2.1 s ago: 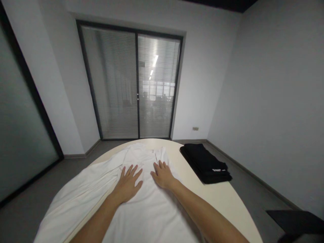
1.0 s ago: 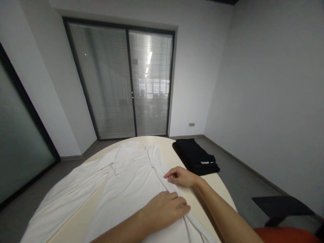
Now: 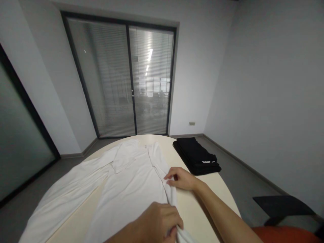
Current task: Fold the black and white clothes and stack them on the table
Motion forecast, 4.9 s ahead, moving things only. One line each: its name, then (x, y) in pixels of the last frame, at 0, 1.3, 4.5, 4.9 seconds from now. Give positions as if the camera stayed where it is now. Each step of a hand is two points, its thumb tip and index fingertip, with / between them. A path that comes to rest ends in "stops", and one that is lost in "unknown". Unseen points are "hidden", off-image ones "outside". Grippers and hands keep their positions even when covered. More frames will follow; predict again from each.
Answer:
left hand: (174, 233)/(181, 230) outside (120, 160)/(122, 157) (128, 156)/(130, 147)
right hand: (168, 183)/(165, 180) (153, 165)/(154, 162) (150, 176)/(151, 163) (156, 167)/(159, 158)

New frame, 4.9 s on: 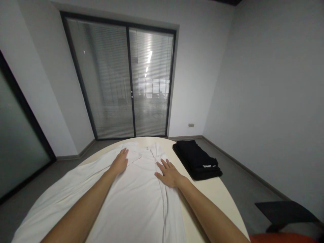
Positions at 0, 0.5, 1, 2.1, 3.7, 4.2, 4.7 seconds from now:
white shirt: (142, 189) (146, 190) (145, 194) stops
left hand: (126, 159)/(129, 150) (144, 173)/(147, 168) (166, 222)/(171, 221) outside/(170, 237) unknown
right hand: (156, 172)/(159, 162) (162, 167)/(160, 162) (175, 180)/(175, 181) (172, 183)/(169, 179) (164, 181)/(164, 183) (154, 191)/(154, 175) (153, 203)/(151, 179)

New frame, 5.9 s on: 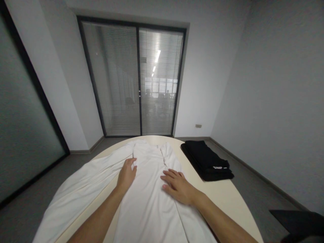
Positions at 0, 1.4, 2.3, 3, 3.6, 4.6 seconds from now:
white shirt: (153, 186) (147, 182) (157, 181) (159, 182) (164, 185) (163, 176)
left hand: (134, 165)/(136, 158) (134, 168)/(132, 159) (150, 189)/(151, 182) (145, 201)/(155, 205) (144, 201)/(151, 202) (148, 191)/(148, 185)
right hand: (164, 187)/(161, 178) (140, 155)/(141, 149) (153, 155)/(151, 149) (159, 156)/(156, 147) (163, 168)/(164, 157) (159, 149)/(162, 146)

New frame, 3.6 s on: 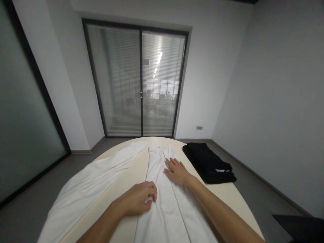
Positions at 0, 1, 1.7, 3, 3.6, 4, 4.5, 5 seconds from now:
white shirt: (167, 187) (165, 179) (169, 187) (170, 187) (172, 188) stops
left hand: (148, 203)/(154, 205) (151, 193)/(151, 187) (151, 198)/(156, 201) (144, 229)/(150, 210) outside outside outside outside
right hand: (165, 170)/(167, 159) (161, 151)/(164, 148) (164, 189)/(161, 175) (162, 199)/(157, 180) (167, 189)/(160, 189) (172, 192)/(165, 191) (175, 200)/(166, 198) (175, 183)/(170, 181)

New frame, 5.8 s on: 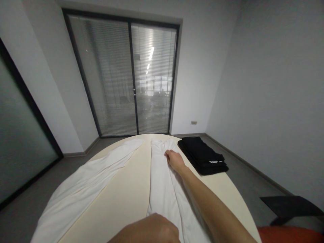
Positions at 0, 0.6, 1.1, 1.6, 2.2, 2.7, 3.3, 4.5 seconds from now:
white shirt: (168, 182) (171, 184) (171, 185) (167, 179) (164, 173) (168, 179) (168, 183) (167, 184)
right hand: (169, 155)/(165, 155) (168, 178)/(165, 163) (170, 173)/(166, 166) (160, 149)/(159, 146) (157, 144)/(155, 142) (163, 152)/(165, 153) (161, 167)/(164, 159) (183, 172)/(185, 175)

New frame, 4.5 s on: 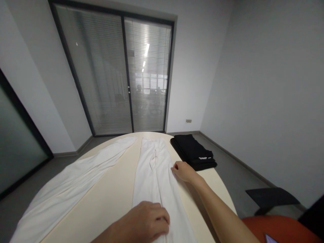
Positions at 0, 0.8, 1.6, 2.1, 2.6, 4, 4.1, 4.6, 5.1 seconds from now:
left hand: (166, 230)/(165, 234) outside outside unknown
right hand: (173, 168)/(175, 171) (172, 170)/(176, 173) (171, 165)/(173, 166) (171, 166)/(174, 168) (160, 177)/(159, 165) unknown

